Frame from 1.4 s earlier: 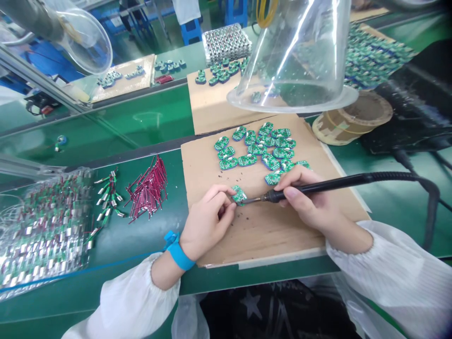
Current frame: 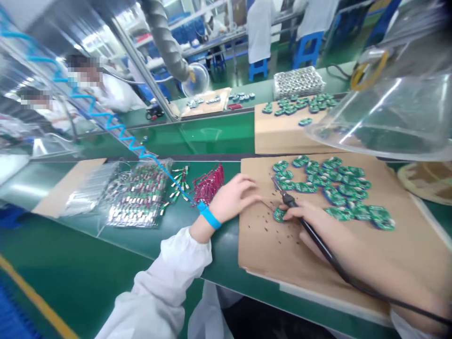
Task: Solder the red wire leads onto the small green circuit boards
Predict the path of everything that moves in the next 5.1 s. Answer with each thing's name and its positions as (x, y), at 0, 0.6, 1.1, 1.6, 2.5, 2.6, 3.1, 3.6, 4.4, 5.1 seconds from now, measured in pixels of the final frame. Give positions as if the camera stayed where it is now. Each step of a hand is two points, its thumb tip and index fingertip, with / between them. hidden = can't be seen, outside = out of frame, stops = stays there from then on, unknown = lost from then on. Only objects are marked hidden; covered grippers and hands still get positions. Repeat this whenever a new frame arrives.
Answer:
black soldering iron: (311, 233) (302, 233) (300, 230) (338, 231) (393, 232) (389, 232) (381, 231) (383, 239) (394, 234) (389, 237)
small metal connector with wire leads: hidden (187, 168) (174, 160) (263, 189) (264, 214) (265, 214) stops
left hand: (257, 197)/(255, 189) (186, 173)/(186, 174) (174, 159)/(170, 161) (278, 191)/(267, 191) (278, 216)/(275, 220) stops
right hand: (296, 224)/(286, 218) (286, 223)/(278, 220) (288, 225)/(279, 219) (311, 215)/(308, 215) (354, 219)/(350, 226) (349, 221)/(348, 227) (344, 223)/(342, 226) (337, 230)/(338, 229) (357, 223)/(352, 228) (341, 226)/(340, 227)

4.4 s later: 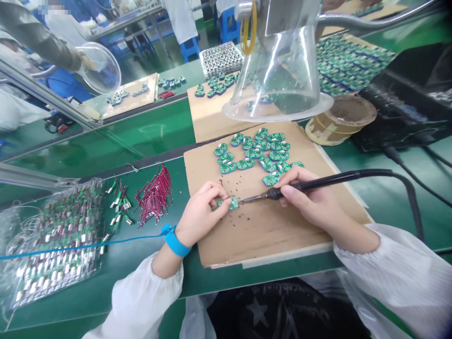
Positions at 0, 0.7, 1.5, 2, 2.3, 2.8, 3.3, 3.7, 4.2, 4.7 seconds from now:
right hand: (281, 186)/(281, 191) (273, 192)/(273, 192) (275, 191)/(275, 192) (274, 192)/(274, 192) (277, 190)/(276, 191) (276, 189)/(276, 191) (280, 187)/(279, 190) (282, 185)/(281, 189) (279, 188)/(277, 190) (278, 189)/(277, 190)

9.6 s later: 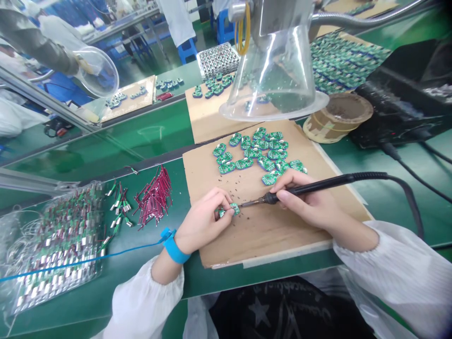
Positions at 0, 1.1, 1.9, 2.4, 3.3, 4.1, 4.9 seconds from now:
black soldering iron: (304, 189) (302, 190) (302, 191) (304, 184) (312, 183) (305, 189) (301, 195)
right hand: (277, 192)/(277, 196) (274, 195)/(274, 198) (274, 195)/(274, 197) (277, 184)/(278, 188) (288, 179)/(285, 180) (280, 190)/(280, 194) (272, 200)/(275, 200)

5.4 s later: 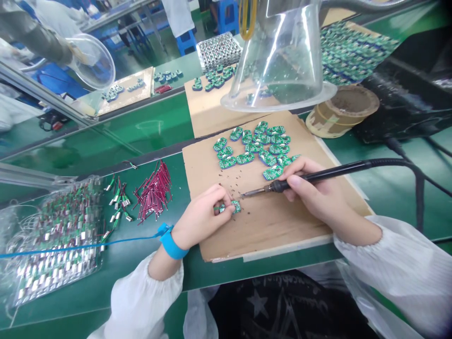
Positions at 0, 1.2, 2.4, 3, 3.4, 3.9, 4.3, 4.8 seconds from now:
black soldering iron: (309, 178) (427, 149) (274, 211) (254, 199) (256, 202) (259, 203) stops
small green circuit board: (234, 207) (59, 142) stops
small metal connector with wire leads: (220, 208) (144, 131) hidden hidden hidden hidden hidden hidden
pile of red wire leads: (154, 190) (154, 190) (157, 190) (166, 170) (158, 168) (158, 167) (162, 175) (165, 188)
left hand: (231, 208)/(229, 211) (157, 147)/(144, 134) (139, 178)/(138, 172) (173, 170)/(165, 160) (159, 175)/(151, 155) (166, 163)/(152, 159) (165, 176)/(166, 165) (163, 171)/(165, 171)
right hand: (287, 176)/(285, 182) (405, 131)/(407, 111) (261, 210)/(248, 206) (244, 199)/(232, 196) stops

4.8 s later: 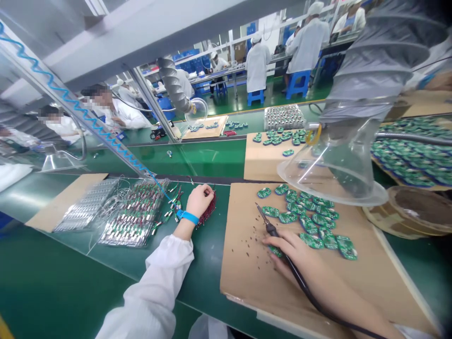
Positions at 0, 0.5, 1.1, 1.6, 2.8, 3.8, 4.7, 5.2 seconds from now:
black soldering iron: (291, 264) (290, 263) (331, 262) (340, 264) (330, 266) (326, 267) (333, 267) (339, 267)
small green circuit board: (275, 250) (273, 246) (268, 235) stops
single red wire lead: hidden (198, 187) (258, 232) (262, 239) stops
left hand: (211, 194)/(212, 195) (204, 186)/(204, 186) (261, 234)/(258, 238) (259, 240)/(257, 244) (258, 239)/(255, 243) stops
right hand: (278, 254)/(265, 244) (277, 254)/(264, 241) (305, 248)/(305, 231) (308, 255)/(309, 250) (301, 257)/(302, 250) (298, 258)/(298, 250) (303, 258)/(303, 251) (310, 257)/(311, 250)

